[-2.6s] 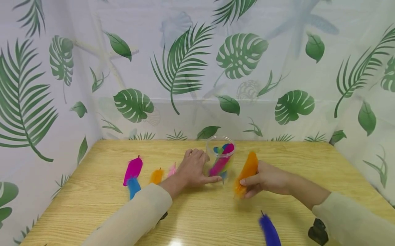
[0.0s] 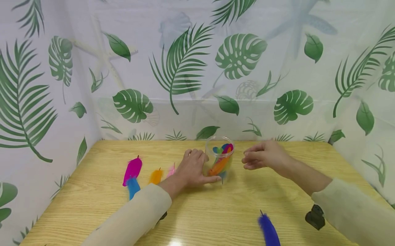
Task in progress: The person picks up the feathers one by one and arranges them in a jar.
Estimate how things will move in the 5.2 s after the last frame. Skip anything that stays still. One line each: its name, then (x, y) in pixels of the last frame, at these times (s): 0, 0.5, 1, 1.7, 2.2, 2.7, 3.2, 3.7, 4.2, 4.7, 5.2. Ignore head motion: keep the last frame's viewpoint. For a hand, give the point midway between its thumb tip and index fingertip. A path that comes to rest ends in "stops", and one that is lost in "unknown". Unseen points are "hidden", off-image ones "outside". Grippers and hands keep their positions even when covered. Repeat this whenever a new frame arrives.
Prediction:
dark blue feather: (269, 231) (269, 231) (269, 231) (269, 231) (279, 233) (269, 223) (240, 202) (242, 173) (259, 139) (254, 118) (242, 119)
right hand: (247, 152) (251, 164) (255, 179) (266, 206) (267, 211) (262, 198) (258, 186) (252, 184) (248, 152) (240, 129) (237, 125)

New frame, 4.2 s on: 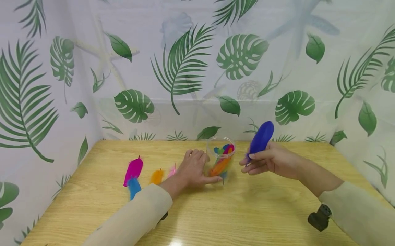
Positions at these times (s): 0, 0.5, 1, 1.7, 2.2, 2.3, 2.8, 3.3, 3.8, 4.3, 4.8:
dark blue feather: (260, 140) (256, 119) (243, 120) (221, 166) stops
left hand: (219, 166) (219, 166) (219, 166) (219, 166) (219, 166) (219, 166) (219, 166) (218, 166) (218, 166) (218, 167) (207, 159)
right hand: (249, 153) (241, 130) (238, 126) (239, 130) (238, 146) (238, 148) (237, 154) (234, 156) (224, 162) stops

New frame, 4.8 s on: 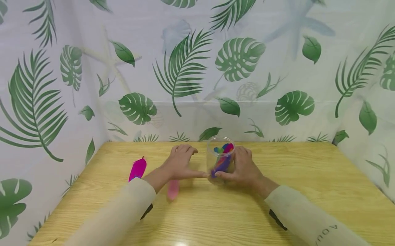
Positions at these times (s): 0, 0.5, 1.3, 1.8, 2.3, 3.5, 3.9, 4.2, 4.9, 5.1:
light pink feather: (173, 187) (173, 187) (173, 183) (169, 181) (168, 181) (175, 171) (178, 167) (180, 164) (175, 154) (178, 150)
left hand: (208, 159) (187, 160) (184, 170) (182, 168) (184, 166) (187, 159) (188, 162) (187, 159) (183, 150) (186, 147)

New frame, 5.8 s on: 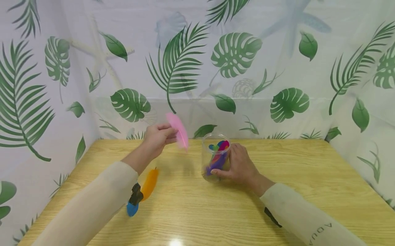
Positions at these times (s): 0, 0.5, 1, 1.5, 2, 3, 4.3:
light pink feather: (179, 131) (189, 119) (209, 127) (214, 152) stops
orange feather: (149, 184) (149, 184) (149, 184) (149, 184) (149, 184) (149, 184) (160, 163)
left hand: (185, 127) (194, 117) (210, 119) (204, 121) (187, 130) (166, 150) (166, 158)

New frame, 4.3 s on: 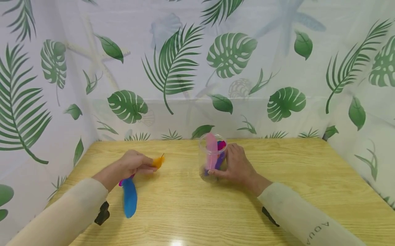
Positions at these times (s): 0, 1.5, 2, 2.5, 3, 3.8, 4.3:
orange feather: (155, 163) (169, 142) (185, 124) (205, 124) (211, 152) stops
left hand: (164, 158) (174, 136) (190, 121) (208, 121) (202, 122) (167, 135) (156, 143)

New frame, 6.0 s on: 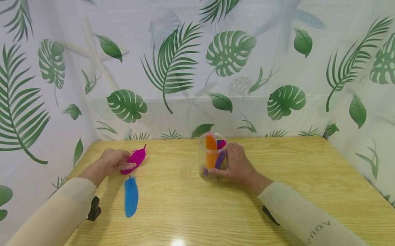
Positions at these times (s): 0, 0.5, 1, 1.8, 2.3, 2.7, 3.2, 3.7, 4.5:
magenta feather: (134, 161) (138, 154) (147, 149) (169, 132) (188, 121) (204, 129) (209, 152) stops
left hand: (143, 152) (146, 146) (152, 141) (171, 125) (190, 113) (205, 116) (196, 118) (173, 129) (144, 153)

